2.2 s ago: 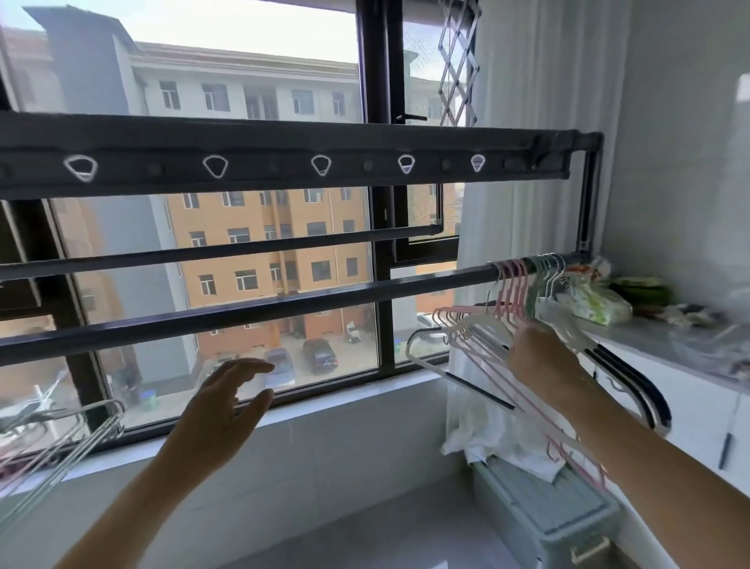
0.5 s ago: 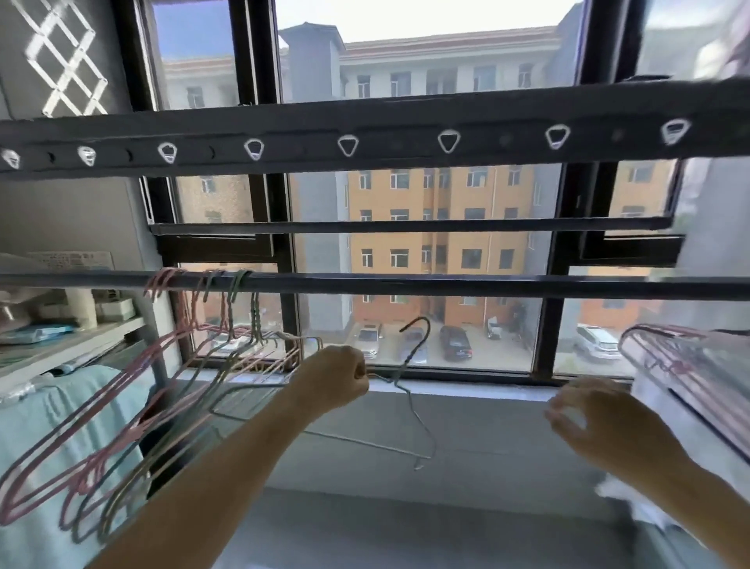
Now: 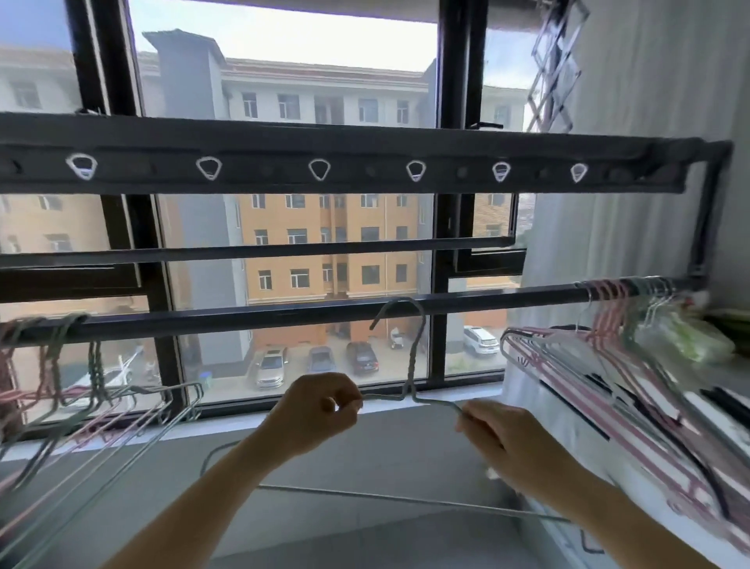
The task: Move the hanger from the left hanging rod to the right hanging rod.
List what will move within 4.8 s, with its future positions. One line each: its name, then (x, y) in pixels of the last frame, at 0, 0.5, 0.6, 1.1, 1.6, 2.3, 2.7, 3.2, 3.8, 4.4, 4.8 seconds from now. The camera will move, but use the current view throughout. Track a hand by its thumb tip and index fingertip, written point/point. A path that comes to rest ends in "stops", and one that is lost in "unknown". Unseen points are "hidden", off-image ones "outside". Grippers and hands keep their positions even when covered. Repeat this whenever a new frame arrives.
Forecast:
green wire hanger: (404, 452) (553, 394) (565, 393) (572, 404) (565, 397) stops
green wire hanger: (76, 452) (76, 452) (76, 452) (76, 452) (76, 452) (37, 469) (150, 410) (313, 485) (514, 402) (570, 401) (542, 401)
left hand: (355, 405)/(360, 411) (397, 399)/(408, 368) (388, 399)/(400, 369) (340, 416)/(355, 392) (264, 402)/(274, 386) (34, 481)/(48, 451) (151, 383)/(164, 377) (282, 443)/(290, 437) (360, 398)/(366, 384) (335, 402)/(343, 392) (279, 407)/(278, 390)
right hand: (458, 414)/(463, 431) (579, 366)/(587, 389) (589, 360)/(591, 377) (595, 379)/(594, 394) (483, 383)/(485, 352) (370, 442)/(361, 398) (396, 455)/(384, 418) (386, 465)/(384, 426) (528, 359)/(526, 383) (569, 379)/(567, 396) (508, 392)/(541, 380)

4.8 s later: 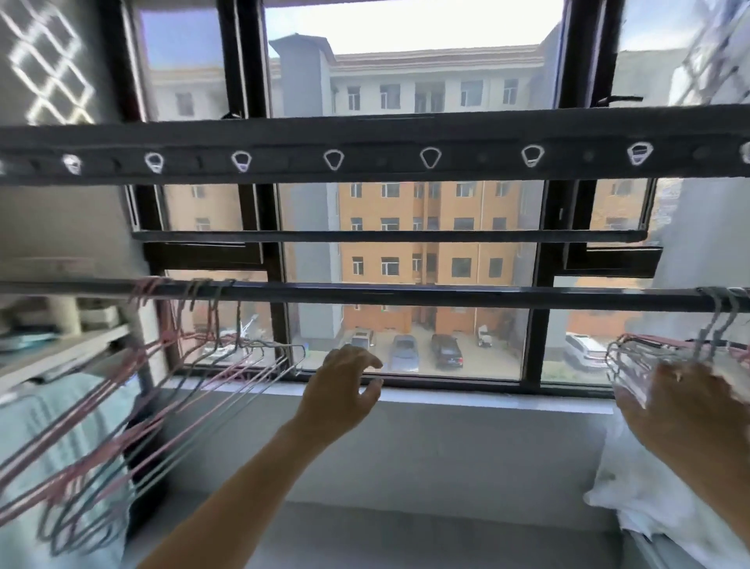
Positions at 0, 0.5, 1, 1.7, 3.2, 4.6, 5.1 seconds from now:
green wire hanger: (205, 405) (201, 399) (257, 372) (433, 435) (683, 427) stops
green wire hanger: (176, 399) (176, 399) (176, 399) (176, 399) (176, 399) (341, 444) (464, 439)
left hand: (379, 379)/(378, 364) (205, 381)/(219, 354) (253, 350)/(267, 345) (394, 403)/(414, 393) (380, 390)/(387, 370) (321, 418)/(331, 414) (384, 394)/(398, 391)
right hand: (629, 407)/(676, 400) (486, 414)/(506, 382) (492, 415)/(503, 386) (491, 438)/(487, 433) (608, 394)/(620, 374) (448, 443)/(444, 433) (536, 416)/(535, 427)

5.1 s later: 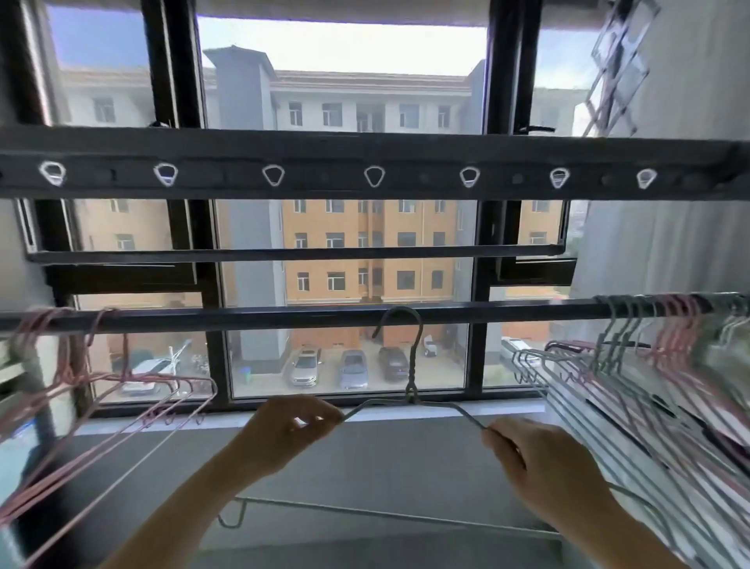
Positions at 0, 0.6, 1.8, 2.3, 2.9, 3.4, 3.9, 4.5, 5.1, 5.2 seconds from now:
green wire hanger: (416, 463) (584, 432) hidden hidden hidden (593, 425) (593, 425) (593, 425) hidden hidden
pink wire hanger: (100, 434) (100, 434) (88, 443) (83, 404) (277, 532) (446, 507) (556, 410) (577, 417) hidden hidden
pink wire hanger: (64, 422) (64, 422) (64, 422) (64, 422) (64, 422) (64, 422) (64, 422) (64, 422) (20, 443) (22, 440)
left hand: (333, 421)/(347, 417) (386, 407)/(397, 394) (43, 507)/(17, 468) (57, 398)/(70, 393) (216, 493)/(235, 491) (321, 455)/(335, 440) (335, 435)/(340, 398) (265, 446)/(269, 406) (6, 468)/(19, 427) outside/(11, 446)
right hand: (482, 428)/(482, 439) (608, 407)/(601, 409) (328, 497)/(324, 456) (280, 477)/(290, 440) (354, 513)/(392, 443) (502, 462)/(505, 483) (590, 369)/(594, 382) (604, 394)/(613, 408) (358, 413)/(371, 387) (341, 418)/(356, 388)

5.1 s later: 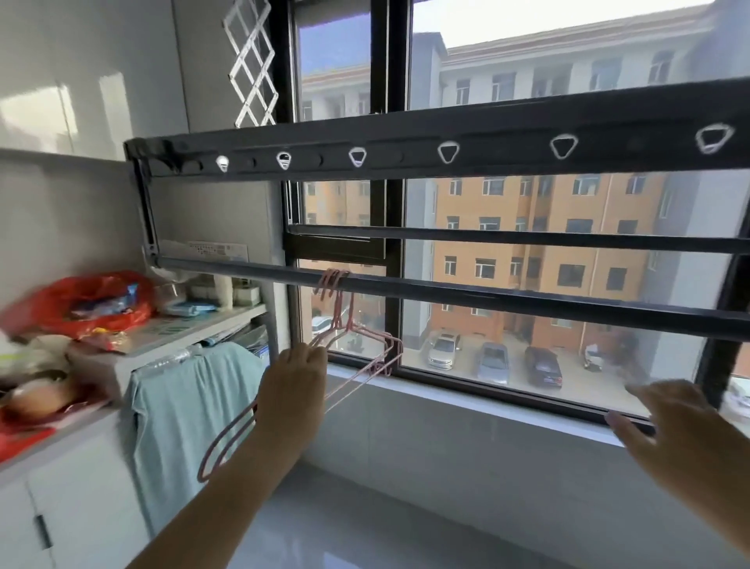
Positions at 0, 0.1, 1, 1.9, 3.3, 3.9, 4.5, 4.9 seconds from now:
pink wire hanger: (322, 370) (323, 368) (517, 457) outside hidden outside stops
pink wire hanger: (311, 366) (311, 366) (311, 366) hidden (321, 362) (408, 388) (640, 493) outside
left hand: (311, 385)/(317, 357) (301, 391)/(312, 369) (480, 421)/(500, 416) (652, 450)/(679, 412) (301, 361)/(309, 351) (416, 363)/(422, 359) (556, 425)/(578, 421) (658, 429)/(677, 401)
right hand: (615, 429)/(632, 402) (595, 428)/(611, 398) (704, 506)/(715, 452) outside (604, 450)/(618, 428) (656, 511)/(669, 486) outside outside

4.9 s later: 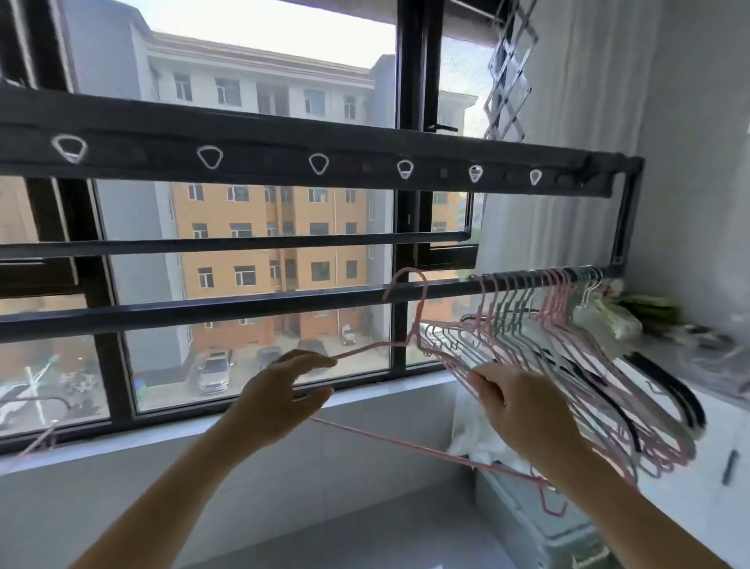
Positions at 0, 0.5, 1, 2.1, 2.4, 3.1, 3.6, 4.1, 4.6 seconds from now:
pink wire hanger: (422, 399) (467, 373) (482, 382) hidden hidden (472, 380) stops
pink wire hanger: (29, 425) (29, 425) (29, 425) outside outside (267, 460) (421, 379) (459, 384) (464, 392)
left hand: (328, 388)/(337, 361) (292, 399)/(302, 381) (284, 412)/(294, 393) outside outside (214, 436)/(221, 435) (283, 406)/(287, 364) (287, 386)/(290, 351) (300, 400)/(305, 365)
right hand: (470, 373)/(473, 383) (499, 346)/(500, 357) (503, 371)/(508, 375) (231, 430)/(238, 394) (269, 427)/(277, 393) (331, 439)/(330, 446) (452, 348)/(460, 370) (481, 348)/(484, 363) (471, 366)/(473, 369)

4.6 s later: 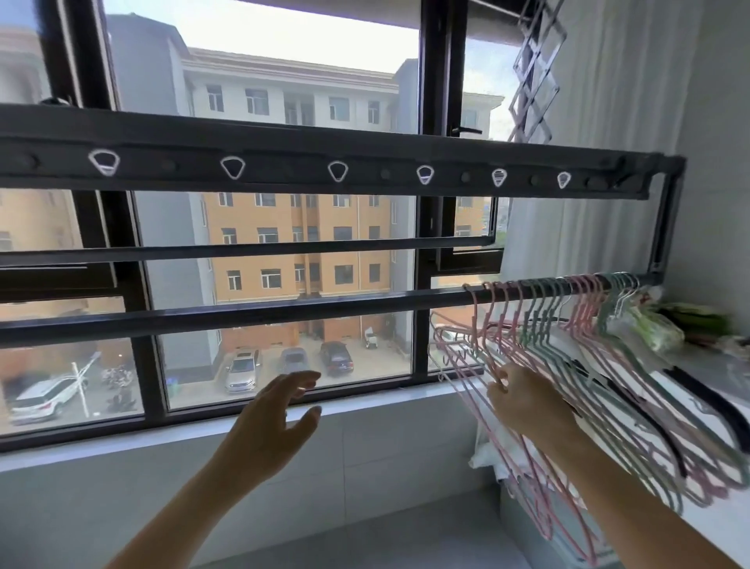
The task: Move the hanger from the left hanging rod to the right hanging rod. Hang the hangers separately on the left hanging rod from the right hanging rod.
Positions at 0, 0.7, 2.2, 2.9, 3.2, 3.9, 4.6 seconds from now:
pink wire hanger: (502, 399) (502, 399) (498, 401) (248, 433) (3, 485) outside outside
pink wire hanger: (486, 405) (471, 401) (467, 398) (128, 465) outside outside outside
left hand: (318, 407)/(322, 372) (345, 412)/(348, 377) (454, 376)/(445, 354) (129, 420)/(137, 383) outside outside outside
right hand: (493, 377)/(496, 380) (480, 396)/(481, 395) (494, 366)/(491, 370) (249, 391)/(244, 415) (21, 439)/(3, 479) outside outside

